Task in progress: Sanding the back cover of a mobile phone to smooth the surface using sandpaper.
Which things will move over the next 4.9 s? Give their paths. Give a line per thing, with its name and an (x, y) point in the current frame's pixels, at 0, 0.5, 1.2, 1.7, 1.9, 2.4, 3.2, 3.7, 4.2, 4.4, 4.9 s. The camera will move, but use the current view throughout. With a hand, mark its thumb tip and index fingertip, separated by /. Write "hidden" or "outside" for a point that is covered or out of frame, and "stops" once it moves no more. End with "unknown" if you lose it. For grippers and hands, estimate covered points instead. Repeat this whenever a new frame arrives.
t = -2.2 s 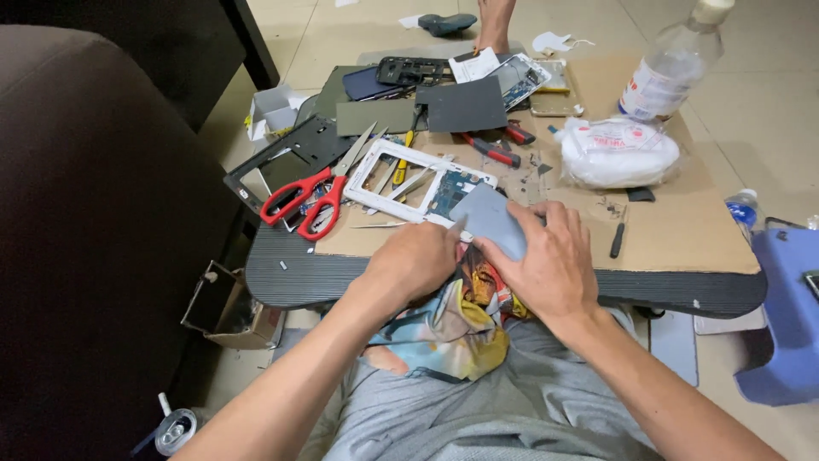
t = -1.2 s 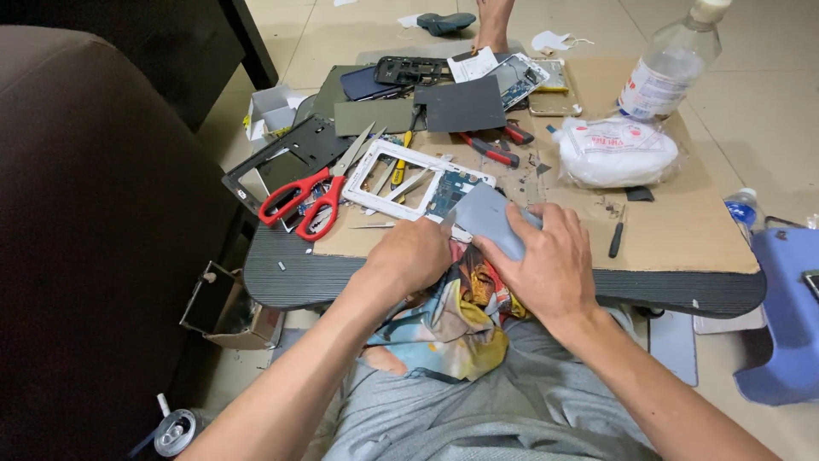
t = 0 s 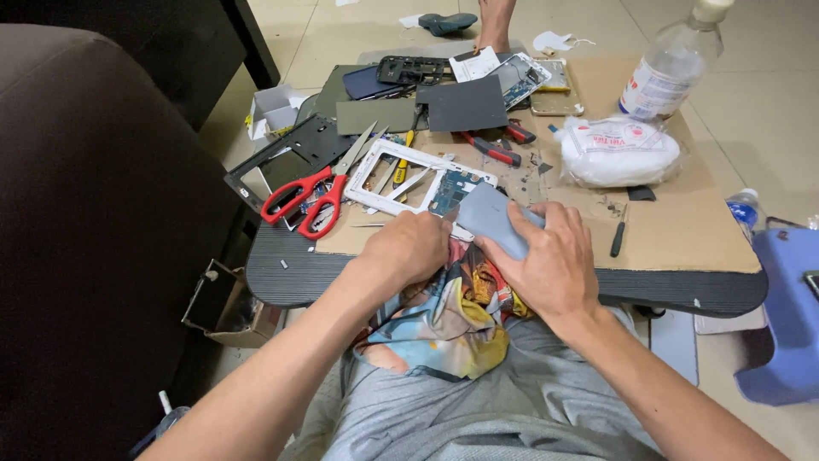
yellow-handled knife: (449, 219) (450, 219) (452, 222) (450, 220) (447, 217) (455, 222) (451, 220) (447, 214) (448, 216) (461, 225) (464, 229)
left hand: (443, 225)/(432, 241) (457, 218)/(440, 234) (448, 224)/(440, 241) (449, 224)/(434, 240) (441, 222)/(432, 241) (453, 227)/(440, 248) (448, 229)/(435, 243) (451, 227)/(438, 240) (448, 229)/(434, 243) (456, 234)/(441, 250) (459, 245)/(448, 257)

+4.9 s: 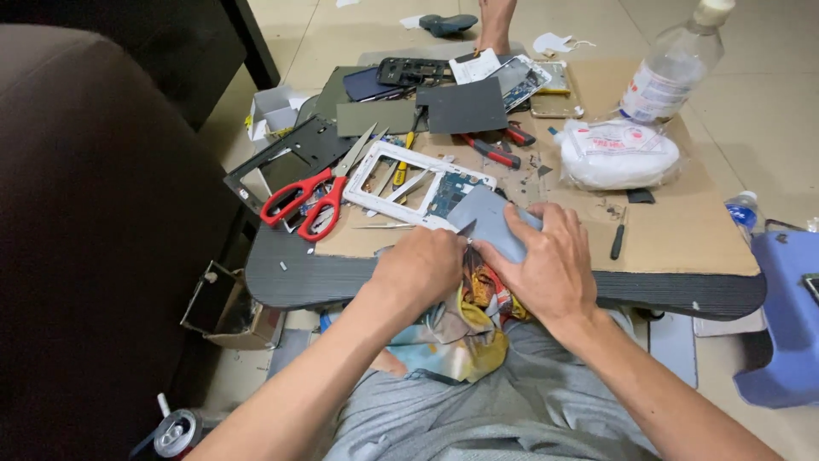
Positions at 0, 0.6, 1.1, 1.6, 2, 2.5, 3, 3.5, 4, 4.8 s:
yellow-handled knife: (465, 232) (451, 220) (456, 224) (454, 226) (471, 233) (467, 231) (472, 234) (449, 215) (445, 210) (463, 228)
left hand: (460, 248)/(448, 260) (449, 235)/(432, 246) (448, 240)/(436, 255) (455, 239)/(439, 255) (468, 247)/(454, 263) (460, 247)/(447, 260) (466, 253)/(451, 268) (450, 234)/(430, 245) (431, 224)/(432, 226) (451, 246)/(439, 255)
right hand: (479, 239)/(506, 212) (477, 238)/(506, 211) (479, 238)/(507, 211) (482, 239)/(508, 211) (482, 239)/(509, 210) (478, 236)/(509, 210) (477, 239)/(509, 211) (483, 245)/(516, 195) (488, 247)/(525, 209) (476, 243)/(520, 211)

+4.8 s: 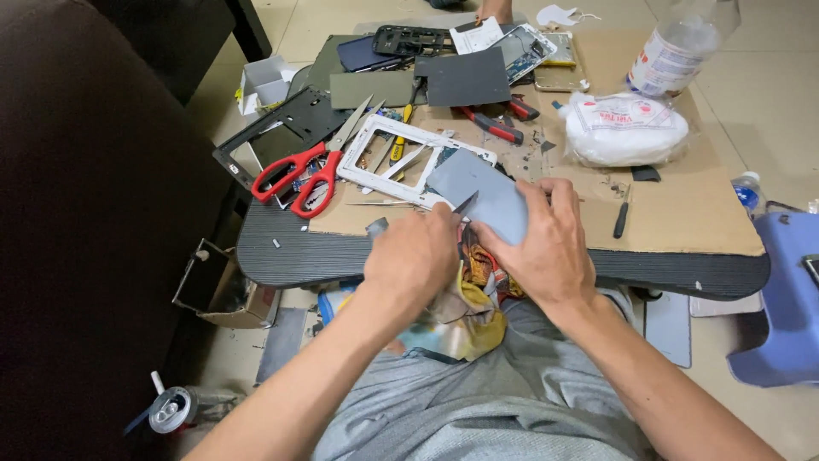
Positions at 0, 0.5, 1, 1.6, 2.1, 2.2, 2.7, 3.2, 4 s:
yellow-handled knife: (461, 207) (457, 205) (441, 195) (448, 197) (442, 192) (456, 202) (458, 204) (446, 199) (437, 199)
left hand: (448, 226)/(436, 236) (446, 224)/(433, 235) (435, 210)/(423, 217) (441, 227)/(428, 221) (429, 210)/(419, 214) (442, 227)/(429, 228) (448, 219)/(438, 228) (434, 215)/(423, 223) (423, 221)/(413, 223)

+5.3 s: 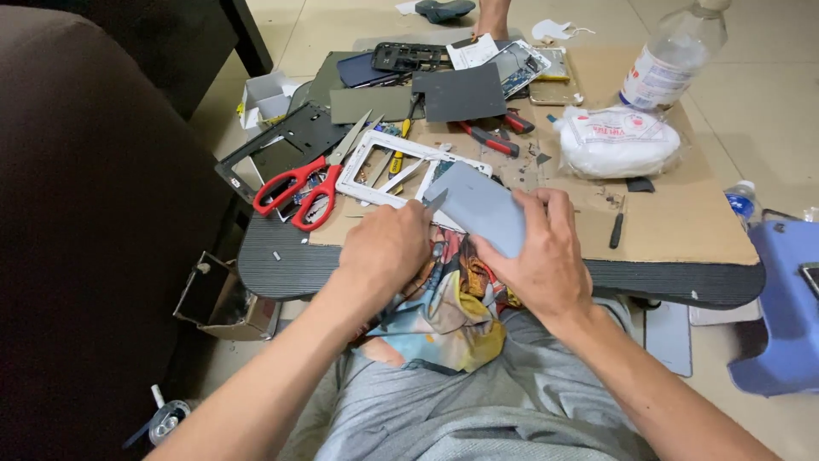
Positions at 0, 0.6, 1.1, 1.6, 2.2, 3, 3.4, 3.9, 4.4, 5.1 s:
yellow-handled knife: (433, 206) (436, 205) (437, 203) (435, 201) (445, 203) (451, 204) (460, 207) (462, 215) (455, 200) (322, 200)
left hand: (422, 219)/(412, 227) (425, 219)/(415, 228) (426, 213)/(417, 227) (425, 214)/(414, 222) (435, 223)/(423, 228) (436, 222)/(428, 226) (441, 226)/(434, 231) (445, 231)/(440, 233) (439, 215)/(432, 223) (355, 176)/(355, 158)

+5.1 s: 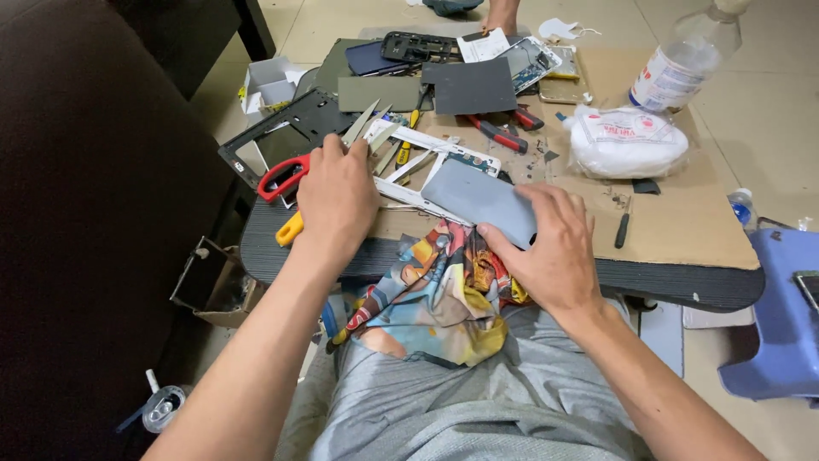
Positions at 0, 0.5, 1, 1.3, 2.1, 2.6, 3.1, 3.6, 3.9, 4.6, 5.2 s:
gray-blue phone back cover: (481, 201) (486, 195) (465, 198) (462, 198) (499, 192) (540, 159) (522, 173) (517, 170) (491, 161) (419, 134) (440, 126)
yellow-handled knife: (326, 192) (336, 216) (335, 207) stops
yellow toothbrush with dark head: (411, 127) (411, 127) (411, 127) (411, 127) (411, 127) (411, 127) (396, 101) (379, 71) (367, 50) (366, 163) (350, 137)
white tablet frame with circuit board: (422, 170) (422, 170) (422, 170) (422, 170) (422, 170) (422, 170) (426, 182) (418, 203) (416, 193) stops
left hand: (360, 169)/(361, 151) (392, 185)/(391, 171) (388, 218)/(386, 209) (382, 208)/(382, 206) (429, 231)/(421, 220) (416, 215)/(405, 211) (406, 141)/(413, 130) (408, 139)/(394, 135) (377, 84)/(379, 92) (357, 196)/(351, 213) (345, 163)/(350, 163)
right hand: (482, 228)/(515, 189) (489, 220)/(521, 189) (471, 221)/(494, 184) (467, 222)/(499, 176) (556, 179)/(553, 181) (580, 178)/(587, 175) (571, 186)/(566, 182) (567, 185)/(555, 183) (539, 176)/(529, 172) (463, 143)/(466, 136) (479, 136)/(482, 128)

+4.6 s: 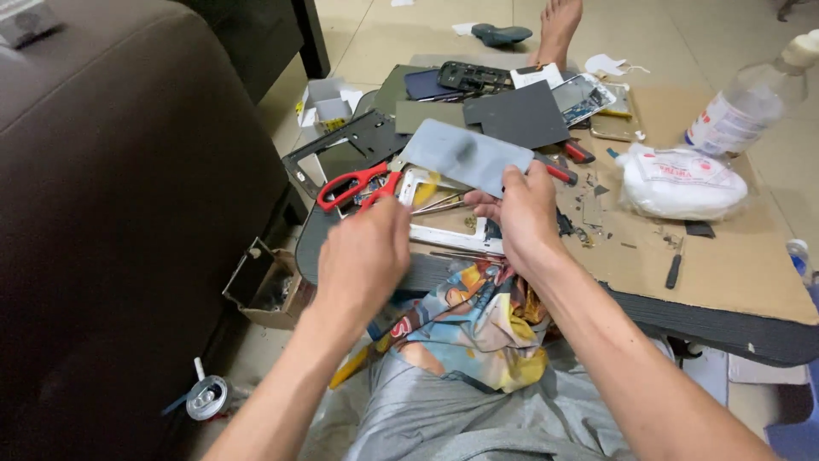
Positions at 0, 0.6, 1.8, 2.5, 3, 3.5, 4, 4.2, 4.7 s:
gray-blue phone back cover: (467, 158) (488, 151) (475, 165) (471, 166) (480, 170) (560, 177) (543, 221) (538, 222) (526, 222)
yellow-handled knife: (354, 364) (354, 364) (308, 348) hidden hidden (401, 157) (393, 181) stops
yellow toothbrush with dark head: (430, 183) (422, 159) (437, 164) stops
left hand: (407, 212)/(397, 227) (399, 180)/(401, 180) (319, 345)/(312, 335) (278, 320)/(276, 326) (333, 189)/(317, 181) (404, 178)/(393, 174) (458, 210)/(457, 194) (450, 205)/(449, 188) (476, 199)/(482, 180)
right hand: (510, 170)/(512, 163) (527, 164)/(529, 156) (504, 185)/(497, 184) (501, 185)/(506, 181) (506, 187)/(507, 184) (612, 196)/(609, 188) (600, 246)/(608, 228) (589, 247)/(612, 224) (533, 260)/(587, 219)

